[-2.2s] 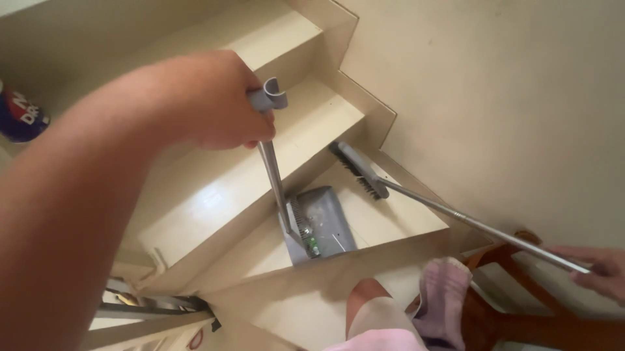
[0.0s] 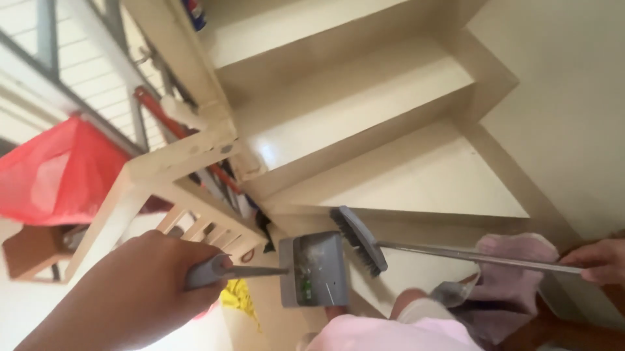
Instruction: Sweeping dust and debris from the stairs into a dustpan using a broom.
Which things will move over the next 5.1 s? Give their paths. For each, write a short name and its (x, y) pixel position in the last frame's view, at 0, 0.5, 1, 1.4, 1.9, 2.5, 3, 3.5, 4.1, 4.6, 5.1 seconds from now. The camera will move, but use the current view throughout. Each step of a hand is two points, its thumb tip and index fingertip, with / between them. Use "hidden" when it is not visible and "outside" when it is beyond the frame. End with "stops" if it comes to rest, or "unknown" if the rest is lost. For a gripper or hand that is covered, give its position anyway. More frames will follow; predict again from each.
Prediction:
grey long-handled dustpan: (309, 269) (255, 299) (275, 308) (293, 287) (338, 251) (361, 216) (373, 201) (389, 216) (395, 225) stops
grey broom with metal handle: (454, 255) (392, 247) (390, 249) (444, 248) (476, 261) (477, 262) (444, 296) (477, 293) (438, 312) (440, 348) outside
left hand: (218, 287)/(206, 290) outside outside (176, 346)/(164, 339) (233, 272)/(222, 269) (297, 212)/(287, 209) (333, 180)/(317, 187) (353, 188)/(339, 186) (362, 193)/(349, 188) (365, 195)/(353, 190) (365, 197)/(353, 192)
right hand: (604, 277)/(585, 269) (480, 251)/(453, 240) (446, 244)/(431, 239) (500, 246)/(479, 243) (542, 272)/(526, 274) (527, 333)/(525, 321) outside outside/(489, 334) outside outside outside

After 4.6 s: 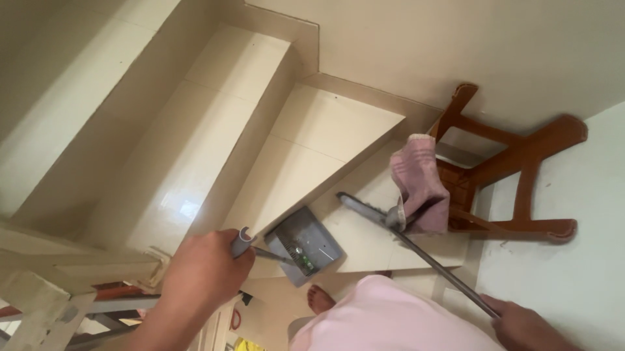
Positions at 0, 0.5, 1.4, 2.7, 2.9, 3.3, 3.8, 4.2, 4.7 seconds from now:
grey long-handled dustpan: (301, 248) (302, 249) (298, 247) (279, 257) (277, 259) (271, 261) (267, 265) (264, 271) (262, 272)
grey broom with metal handle: (430, 261) (464, 272) (464, 283) (414, 244) (401, 235) (394, 241) (390, 246) (368, 272) (401, 239)
left hand: (249, 249)/(238, 251) (251, 250)/(240, 252) (255, 250)/(246, 251) (246, 255)/(242, 251) (245, 254)/(240, 251) (238, 254)/(235, 247) (233, 260)/(229, 248) (231, 259)/(225, 249) (226, 268)/(225, 257)
right hand: (500, 321)/(480, 297) (579, 350)/(557, 331) (557, 336)/(539, 318) (428, 267)/(428, 271) (415, 254)/(421, 262) (423, 263)/(419, 259) (407, 262)/(401, 256) (386, 295)/(379, 285) (436, 255)/(420, 250)

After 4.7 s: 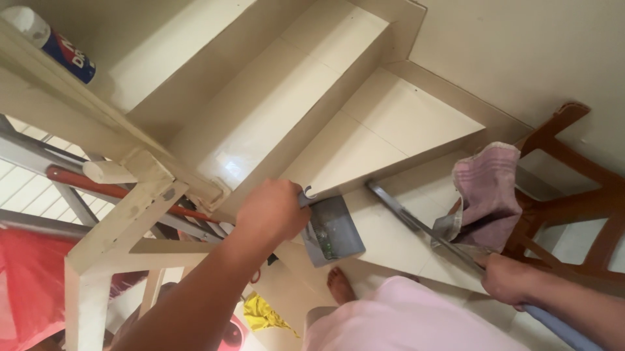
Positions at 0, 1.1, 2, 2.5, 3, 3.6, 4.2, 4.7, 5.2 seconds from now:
grey long-handled dustpan: (329, 229) (329, 229) (342, 220) (343, 220) (344, 219) (346, 215) (348, 213) (344, 220) (339, 225)
grey broom with metal handle: (457, 253) (442, 284) (458, 245) (440, 265) (437, 256) (469, 247) (450, 239) (433, 263) (428, 261)
left hand: (300, 214)/(298, 204) (310, 222)/(307, 209) (317, 207)/(313, 203) (322, 202)/(319, 196) (327, 202)/(322, 196) (325, 202)/(326, 193) (328, 198)/(331, 193) (329, 198)/(327, 195) (322, 206)/(322, 200)
right hand: (492, 282)/(473, 272) (469, 314)/(462, 300) (474, 271)/(472, 274) (462, 286)/(449, 272) (454, 277)/(450, 277) (482, 268)/(468, 261) (448, 250)/(450, 257) (465, 288)/(446, 280) (458, 282)/(439, 268)

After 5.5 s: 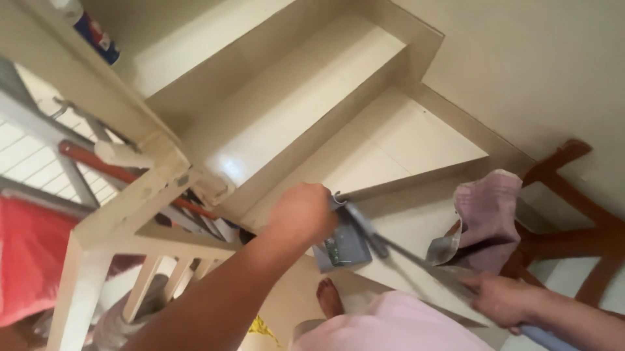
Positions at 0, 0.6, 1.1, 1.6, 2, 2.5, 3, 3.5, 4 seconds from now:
grey long-handled dustpan: (340, 239) (314, 272) (277, 302) (262, 314) (255, 317) (258, 336) outside outside (271, 323)
grey broom with metal handle: (439, 277) (408, 264) (407, 248) (381, 252) (369, 238) (374, 231) (332, 230) (354, 226) (422, 223)
left hand: (323, 222)/(321, 216) (280, 250)/(272, 244) (243, 283)/(236, 272) (221, 299)/(214, 293) (211, 307)/(208, 300) (216, 346)/(208, 344) outside outside outside
right hand: (477, 304)/(460, 279) (431, 276)/(422, 276) (434, 262)/(425, 261) (413, 260)/(398, 259) (390, 242)/(380, 237) (400, 232)/(378, 222) (341, 231)/(333, 221) (361, 222)/(365, 224) (438, 218)/(454, 220)

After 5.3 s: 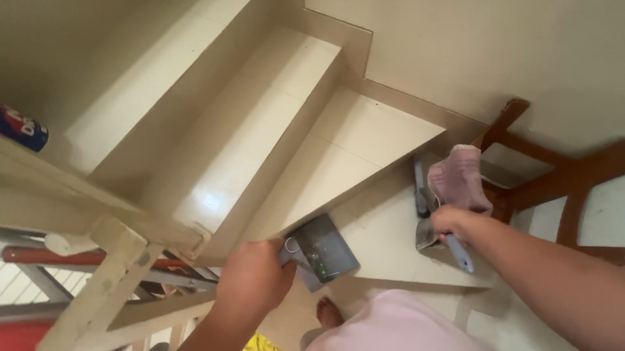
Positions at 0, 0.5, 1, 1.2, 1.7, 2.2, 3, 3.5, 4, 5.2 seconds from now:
grey long-handled dustpan: (319, 253) (326, 249) (329, 254) (332, 255) (338, 255) (334, 258) (333, 261) (330, 262) (329, 273) (360, 263)
grey broom with metal handle: (439, 219) (430, 272) (468, 297) (481, 315) (453, 324) (445, 305) (409, 299) (443, 281) (426, 294) (461, 259)
left hand: (289, 262)/(281, 255) (297, 247)/(289, 243) (301, 244)/(293, 242) (304, 244)/(295, 240) (306, 245)/(296, 241) (304, 246)/(295, 240) (309, 237)/(301, 231) (296, 248)/(291, 241) (299, 257)/(293, 247) (327, 254)/(321, 245)
right hand: (442, 233)/(440, 238) (442, 290)/(440, 296) outside/(497, 335) outside outside (466, 332)/(449, 317) (435, 323)/(422, 314) (462, 300)/(444, 282) (455, 316)/(433, 300) (488, 281)/(469, 273)

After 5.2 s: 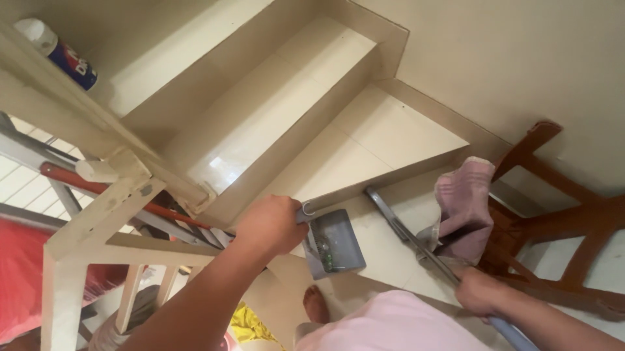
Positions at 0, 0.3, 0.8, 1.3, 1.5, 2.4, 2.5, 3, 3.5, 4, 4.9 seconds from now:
grey long-handled dustpan: (330, 243) (336, 241) (333, 242) (332, 243) (337, 241) (388, 253) (391, 256) (392, 258) (376, 256) (341, 230) (333, 218)
grey broom with metal handle: (441, 268) (416, 280) (434, 279) (419, 291) (434, 300) outside outside outside (433, 347) (413, 316) (429, 245)
left hand: (299, 228)/(297, 220) (303, 225)/(302, 222) (308, 226)/(303, 216) (308, 226)/(307, 219) (310, 228)/(313, 217) (370, 238)/(368, 229) (375, 241)/(371, 230) (380, 246)/(376, 232) (368, 237)/(371, 227) (328, 220)/(329, 209) (309, 200)/(312, 193)
right hand: (464, 294)/(447, 284) (435, 300)/(420, 295) (456, 303)/(440, 286) (439, 313)/(428, 294) (471, 335)/(456, 315) outside outside outside outside outside/(420, 343) (482, 272)/(475, 268)

